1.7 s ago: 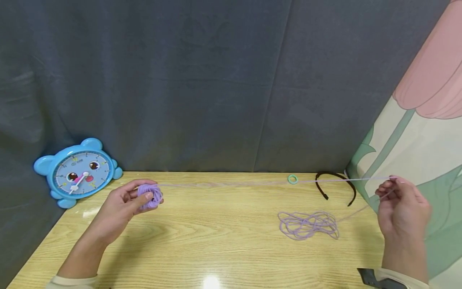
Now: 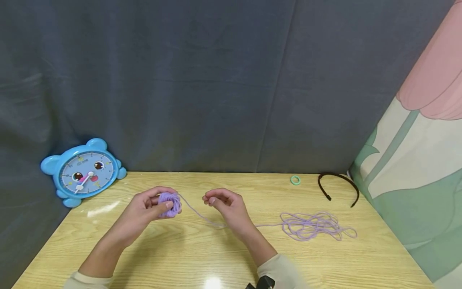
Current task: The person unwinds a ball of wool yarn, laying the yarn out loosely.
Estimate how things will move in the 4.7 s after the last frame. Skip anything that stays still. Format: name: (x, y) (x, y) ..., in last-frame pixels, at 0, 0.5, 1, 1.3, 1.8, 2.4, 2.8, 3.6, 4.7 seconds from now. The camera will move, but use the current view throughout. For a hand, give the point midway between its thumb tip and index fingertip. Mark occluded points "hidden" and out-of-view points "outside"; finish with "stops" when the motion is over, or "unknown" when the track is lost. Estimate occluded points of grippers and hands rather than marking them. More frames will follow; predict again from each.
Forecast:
ball of purple wool yarn: (170, 205) (171, 206) (172, 207) (171, 207) (169, 202) (165, 200) (166, 201) (164, 200) (163, 198)
left hand: (180, 199) (182, 200) (183, 202) (181, 201) (178, 198) (175, 196) (175, 196) (172, 194) (171, 194)
right hand: (212, 197) (198, 210) (224, 205) (233, 201) (245, 195) (258, 188) (269, 182) (287, 178) (341, 173)

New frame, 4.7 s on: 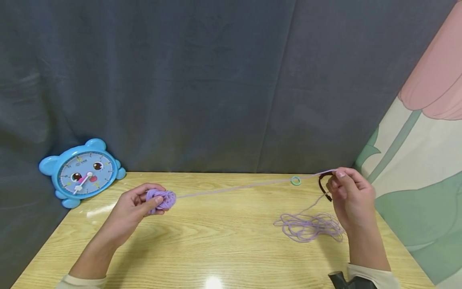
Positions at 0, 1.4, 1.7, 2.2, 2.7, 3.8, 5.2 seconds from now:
right hand: (342, 174) (382, 174) (357, 172) (258, 189) (201, 212) (224, 209) (277, 184)

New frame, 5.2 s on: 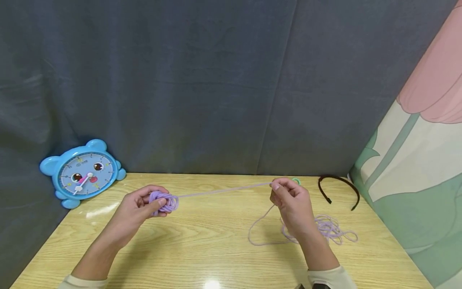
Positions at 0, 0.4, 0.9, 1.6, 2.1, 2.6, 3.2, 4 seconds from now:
right hand: (277, 186) (289, 182) (310, 177) (339, 173) (349, 178) (355, 181) (349, 178) (257, 190)

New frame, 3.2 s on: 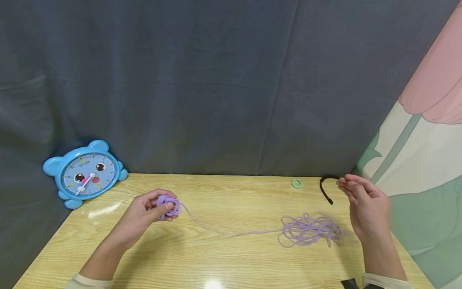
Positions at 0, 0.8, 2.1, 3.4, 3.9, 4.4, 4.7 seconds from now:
right hand: (350, 178) (258, 191) (191, 214) (226, 207) (248, 199) (263, 192) (271, 188)

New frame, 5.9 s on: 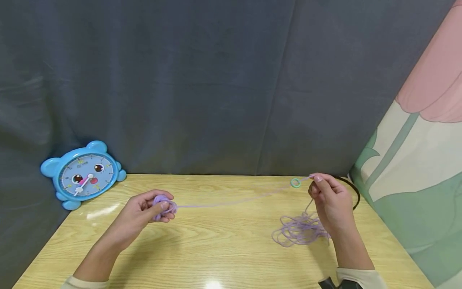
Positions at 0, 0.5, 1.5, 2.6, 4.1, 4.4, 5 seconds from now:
right hand: (319, 178) (322, 177) (371, 174) (327, 175) (207, 201) (195, 213) (218, 205)

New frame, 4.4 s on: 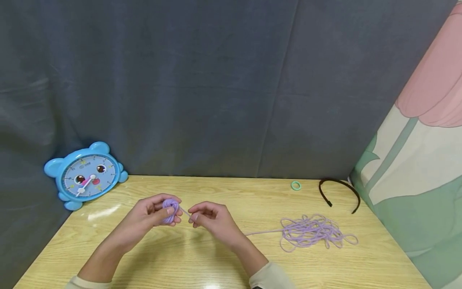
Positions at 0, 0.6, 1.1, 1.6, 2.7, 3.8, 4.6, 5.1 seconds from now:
ball of purple wool yarn: (170, 210) (172, 212) (175, 216) (172, 215) (171, 214) (173, 223) (170, 215) (168, 214)
left hand: (183, 206) (184, 207) (187, 211) (183, 211) (180, 209) (183, 220) (178, 211) (177, 211)
right hand: (196, 214) (219, 207) (235, 203) (246, 198) (266, 189) (296, 183) (314, 178) (330, 179)

